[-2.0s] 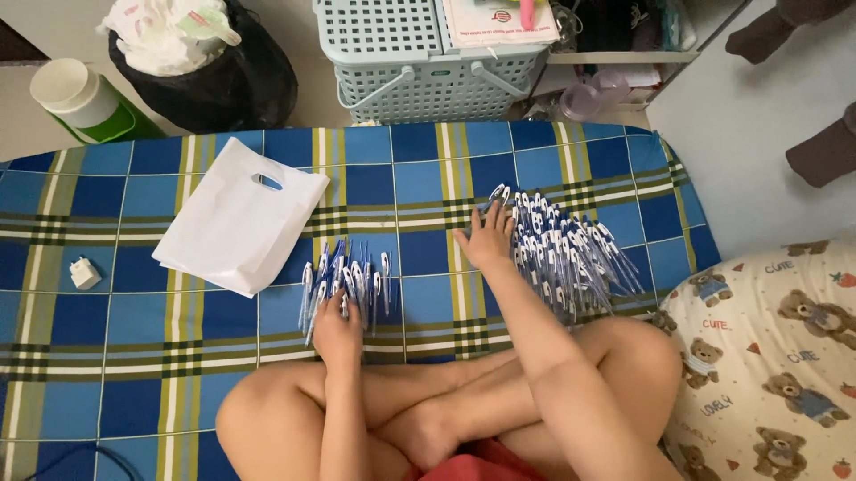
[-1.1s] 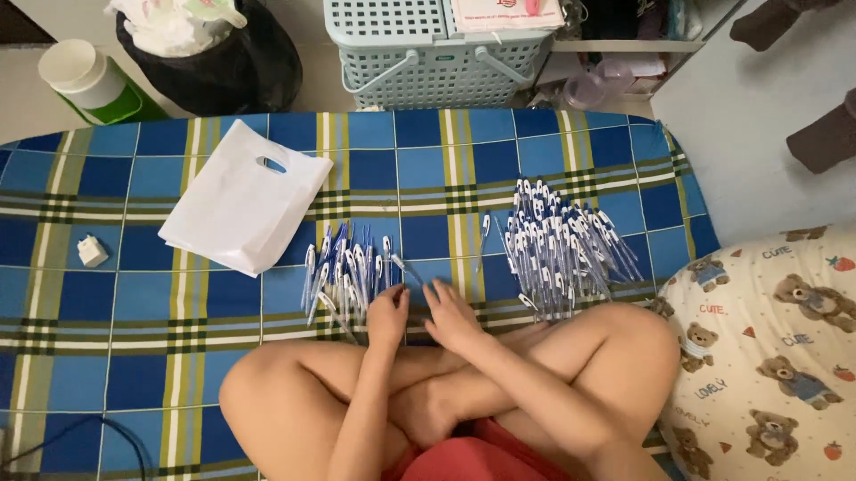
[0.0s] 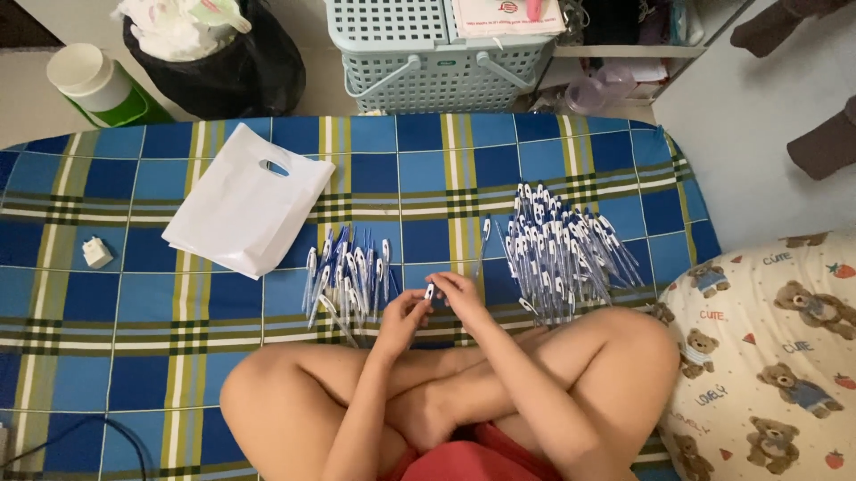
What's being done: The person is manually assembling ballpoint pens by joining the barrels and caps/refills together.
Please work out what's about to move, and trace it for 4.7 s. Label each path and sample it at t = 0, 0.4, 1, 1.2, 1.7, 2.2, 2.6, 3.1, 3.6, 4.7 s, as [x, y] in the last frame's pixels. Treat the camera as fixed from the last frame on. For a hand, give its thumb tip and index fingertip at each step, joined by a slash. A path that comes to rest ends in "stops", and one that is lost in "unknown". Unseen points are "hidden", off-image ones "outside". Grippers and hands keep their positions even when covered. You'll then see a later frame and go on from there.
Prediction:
clear ballpoint pen with white clip: [429, 293] [426, 301] [415, 307] [401, 306] [417, 291] [383, 276] [401, 277] stops
clear ballpoint pen with white clip: [484, 244] [484, 244] [484, 244] [484, 244] [484, 244] [485, 243] [433, 266] [424, 289] [427, 295] [389, 287]
pen refill with blue end: hidden [451, 273] [436, 287] [438, 285] [431, 283] [499, 238] [463, 248] [418, 261] stops
left hand: [430, 300]/[432, 294] [431, 302]/[434, 294] [418, 311]/[420, 298] [404, 315]/[408, 302] [423, 294]/[425, 293] [391, 278]/[385, 274] [402, 274]/[395, 264] [427, 292]/[427, 284] [428, 297]/[433, 291] [389, 294]/[389, 288]
right hand: [431, 274]/[428, 278] [469, 255]/[462, 259] [443, 269]/[440, 276] [453, 266]/[448, 272] [430, 277]/[430, 282] [475, 260]/[492, 256] [440, 295]/[440, 288] [434, 272]/[435, 273] [465, 261]/[457, 256] [460, 260]/[459, 264]

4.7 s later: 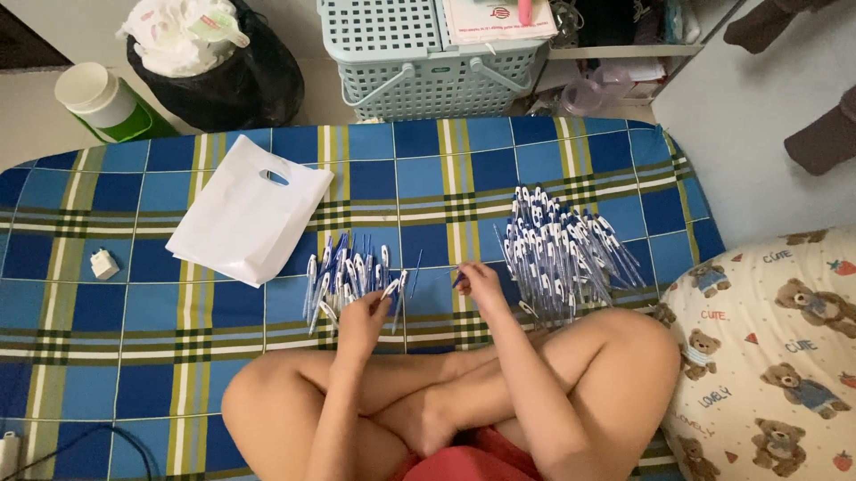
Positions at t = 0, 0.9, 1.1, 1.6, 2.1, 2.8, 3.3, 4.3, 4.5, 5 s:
clear ballpoint pen with white clip: [387, 293] [417, 286] [421, 286] [417, 288] [393, 287] hidden hidden hidden hidden hidden
clear ballpoint pen with white clip: hidden hidden hidden hidden [500, 249] [498, 253] [470, 265] [439, 297] [434, 305] [413, 300]
pen refill with blue end: [417, 271] [417, 271] [417, 271] [417, 271] [417, 271] [417, 271] [407, 261] [391, 261] stops
pen refill with blue end: [453, 283] [433, 291] [432, 292] hidden hidden hidden hidden hidden hidden hidden
pen refill with blue end: hidden hidden hidden hidden hidden hidden hidden [451, 279] [465, 271] [429, 297]
left hand: [388, 300]/[388, 294] [411, 289]/[413, 286] [414, 289]/[417, 283] [425, 292]/[424, 288] [393, 291]/[394, 285] [409, 296]/[403, 273] [394, 291]/[403, 258] [429, 310]/[437, 292] [435, 311]/[438, 296] [400, 307]/[405, 313]
right hand: [458, 264]/[458, 268] [436, 278]/[435, 280] [433, 277]/[432, 280] [427, 277]/[427, 277] [435, 278]/[438, 276] [493, 269]/[504, 264] [472, 275]/[475, 270] [455, 266]/[446, 271] [480, 257]/[469, 259] [429, 285]/[429, 290]

